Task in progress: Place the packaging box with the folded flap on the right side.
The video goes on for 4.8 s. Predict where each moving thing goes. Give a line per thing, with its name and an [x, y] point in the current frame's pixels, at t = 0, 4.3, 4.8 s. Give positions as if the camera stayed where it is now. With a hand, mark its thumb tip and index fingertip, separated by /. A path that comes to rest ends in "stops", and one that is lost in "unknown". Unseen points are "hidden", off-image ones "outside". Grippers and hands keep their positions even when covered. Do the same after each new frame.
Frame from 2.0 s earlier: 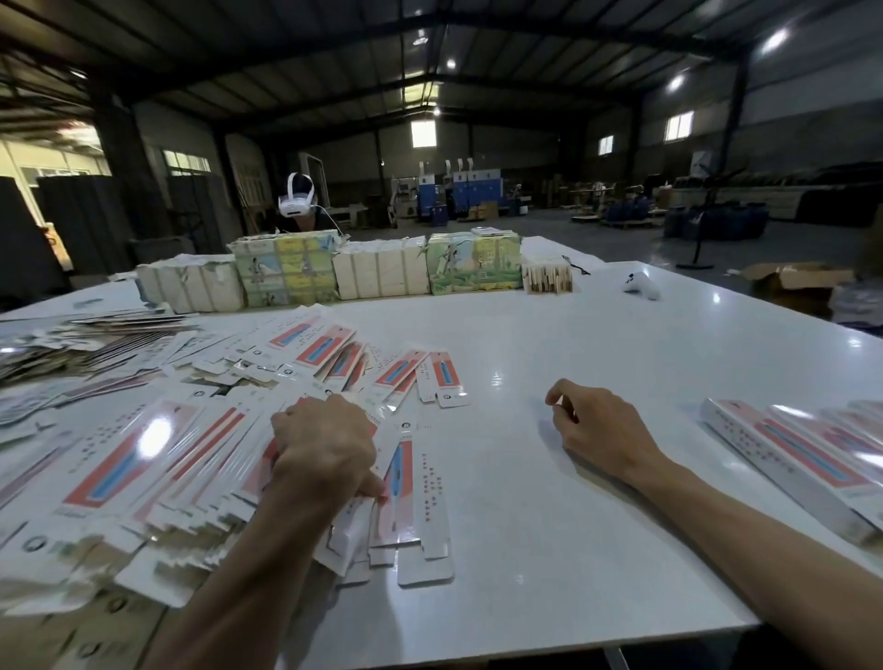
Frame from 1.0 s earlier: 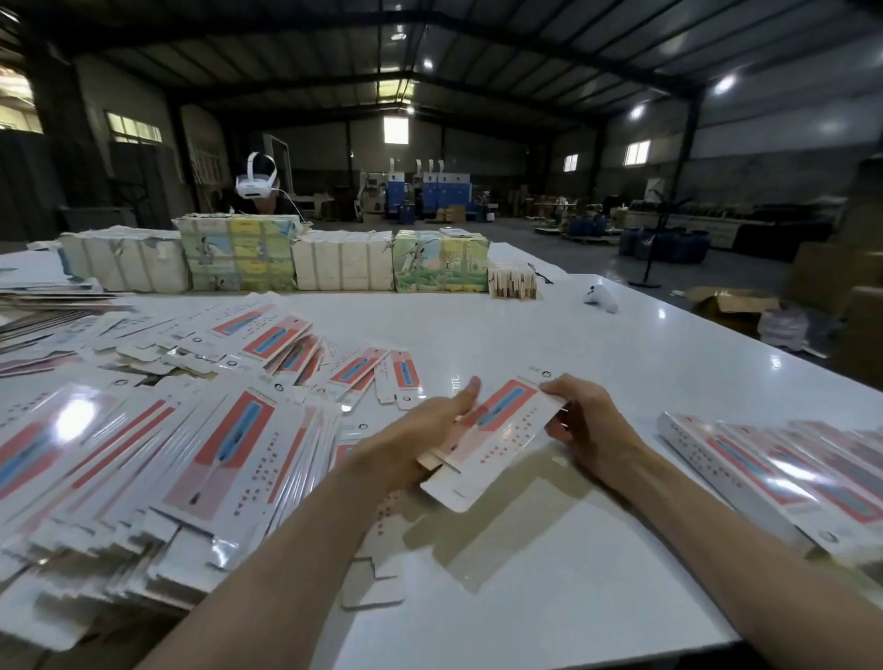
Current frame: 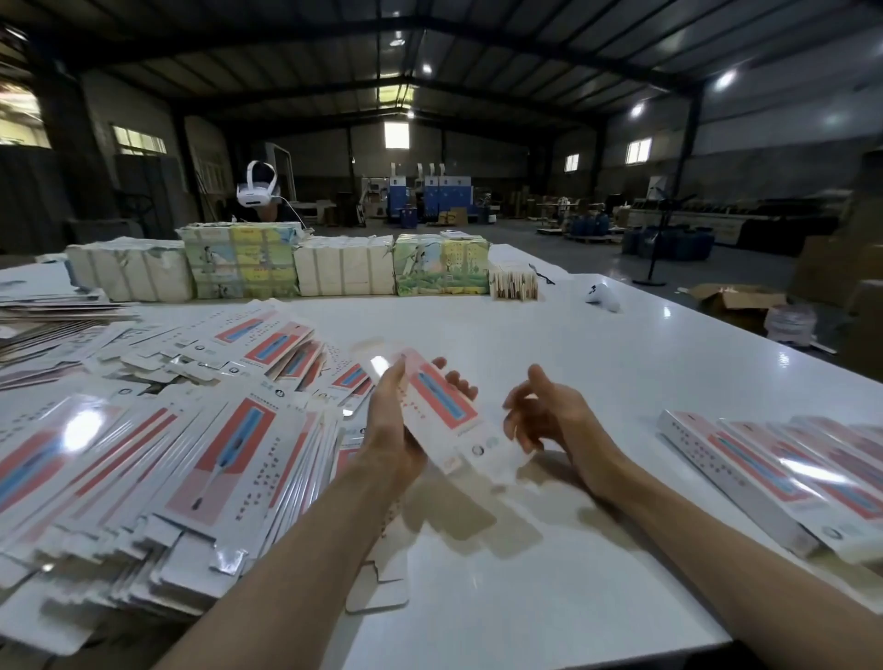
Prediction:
white and red toothbrush packaging box: [439, 406] [473, 471] [495, 447]
right hand: [525, 369]/[507, 411] [511, 390]/[503, 381] [499, 399]/[490, 381]

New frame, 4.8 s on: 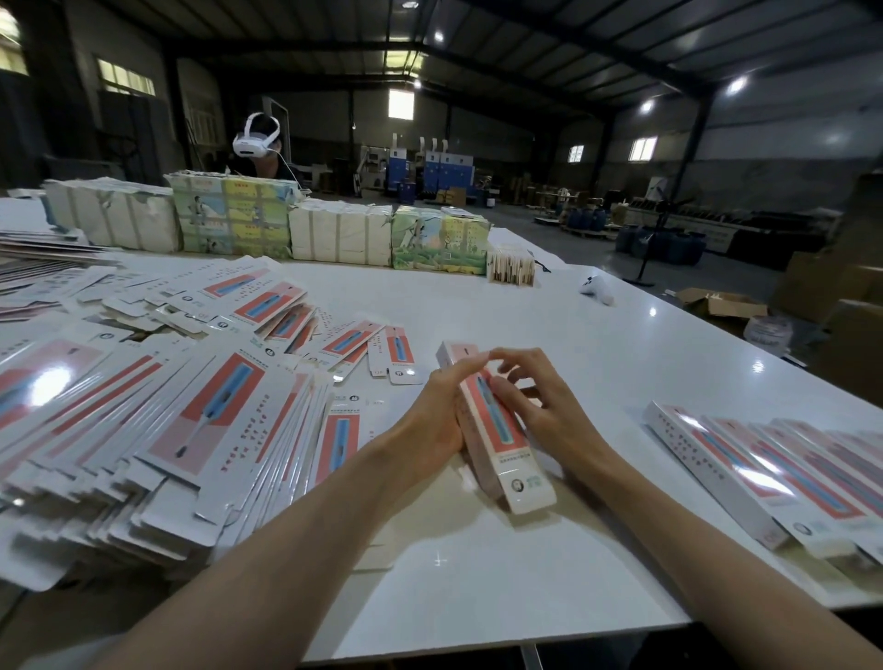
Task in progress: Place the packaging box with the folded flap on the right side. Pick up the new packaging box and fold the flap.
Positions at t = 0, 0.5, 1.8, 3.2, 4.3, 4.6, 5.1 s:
white and red toothbrush packaging box: [493, 421] [554, 395] [744, 459] stops
white and red toothbrush packaging box: [221, 414] [221, 414] [221, 414] [273, 334] [502, 336] [461, 367] [485, 427]
right hand: [495, 376]/[487, 358] [522, 394]/[532, 357] [527, 397]/[527, 388] [524, 404]/[510, 400] [560, 361]/[556, 364] [495, 406]/[497, 409] [517, 366]/[514, 345]

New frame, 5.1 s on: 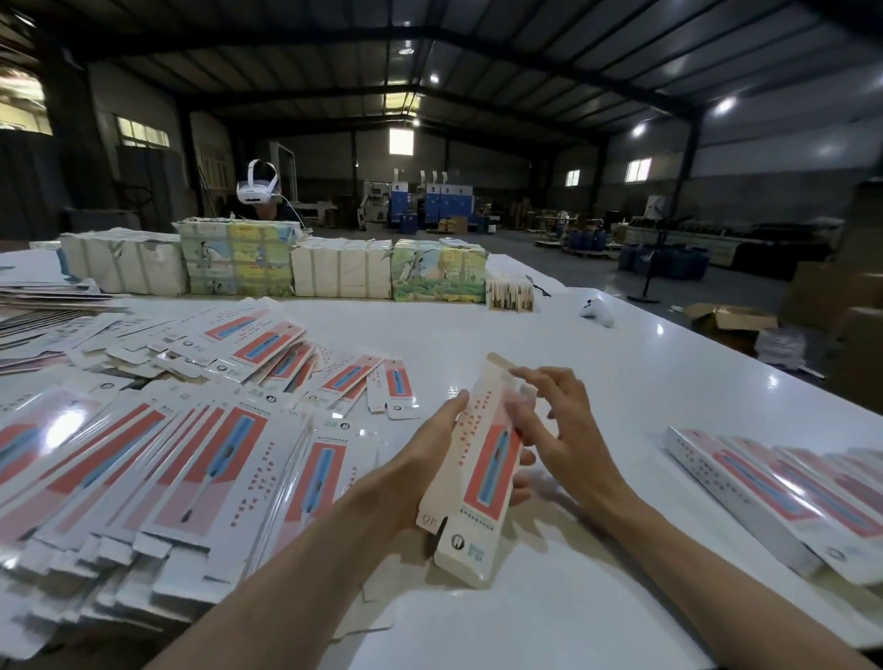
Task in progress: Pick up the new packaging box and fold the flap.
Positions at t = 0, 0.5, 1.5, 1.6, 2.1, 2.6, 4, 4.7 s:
white and red toothbrush packaging box: [483, 463] [490, 468] [485, 462] [486, 458] [475, 469] [477, 479] [467, 476] [478, 451]
left hand: [468, 392]/[496, 433] [485, 396]/[517, 442] [481, 379]/[502, 381] [519, 409]/[494, 373] [522, 449]/[487, 382] [530, 464]/[504, 393] [517, 447]/[485, 383] [478, 399]/[498, 411]
right hand: [512, 398]/[509, 376] [521, 396]/[511, 401] [512, 399]/[514, 376] [513, 399]/[510, 375] [534, 387]/[523, 380] [536, 388]/[508, 392] [509, 408]/[502, 391] [456, 462]/[471, 420]

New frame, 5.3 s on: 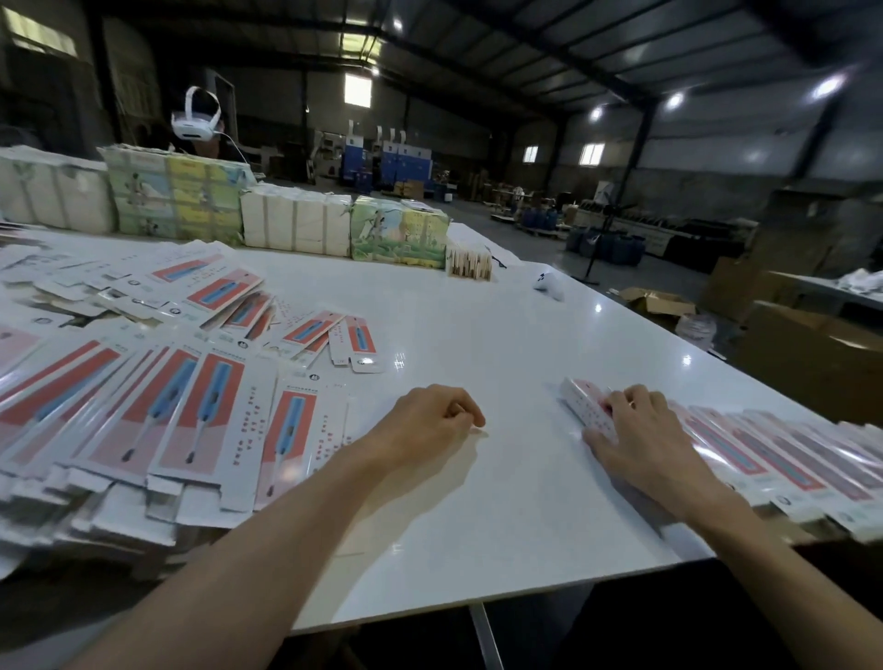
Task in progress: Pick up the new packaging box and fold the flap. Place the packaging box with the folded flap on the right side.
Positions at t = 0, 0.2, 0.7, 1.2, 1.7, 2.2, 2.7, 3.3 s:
white and red toothbrush packaging box: [628, 439] [645, 446] [669, 438] stops
white and red toothbrush packaging box: [217, 419] [217, 419] [217, 419] [217, 419] [232, 422] [246, 381] [444, 328] [459, 369]
left hand: [462, 416]/[482, 425] [465, 418]/[484, 429] [465, 421]/[485, 431] [379, 348]/[356, 353] [273, 457]/[207, 378] [261, 426]/[221, 397] [424, 319]/[424, 301] [406, 313]/[384, 320]
right hand: [588, 426]/[605, 402] [611, 429]/[629, 409] [541, 383]/[551, 368] [495, 396]/[492, 390] [496, 399]/[489, 394] [497, 402]/[487, 404] [521, 359]/[503, 371] [508, 369]/[501, 362]

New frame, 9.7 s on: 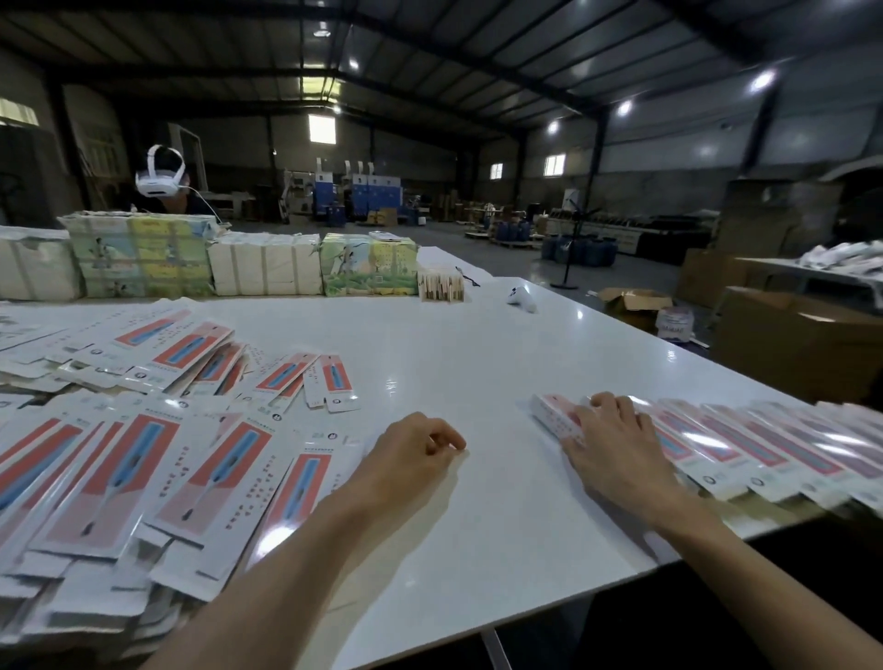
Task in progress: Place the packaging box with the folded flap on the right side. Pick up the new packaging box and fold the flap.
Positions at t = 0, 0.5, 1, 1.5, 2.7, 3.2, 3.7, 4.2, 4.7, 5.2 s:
white and red toothbrush packaging box: [593, 445] [639, 449] [643, 442] stops
white and red toothbrush packaging box: [221, 479] [221, 479] [221, 479] [219, 474] [454, 356] [378, 393] [415, 452] [408, 456] [413, 442] [421, 432]
left hand: [451, 443]/[463, 448] [450, 445]/[466, 448] [392, 394]/[389, 392] [262, 505]/[235, 458] [427, 404]/[421, 383] [354, 354]/[381, 351] [389, 363]/[436, 409] [412, 360]/[442, 424] [387, 362]/[443, 405] [455, 379]/[407, 329]
right hand: [571, 434]/[575, 410] [591, 425]/[596, 392] [472, 412]/[463, 404] [468, 415]/[457, 408] [503, 371]/[495, 371] [466, 373]/[440, 420] [417, 377]/[410, 362] [427, 372]/[415, 376] [421, 377]/[430, 353] [435, 367]/[442, 348]

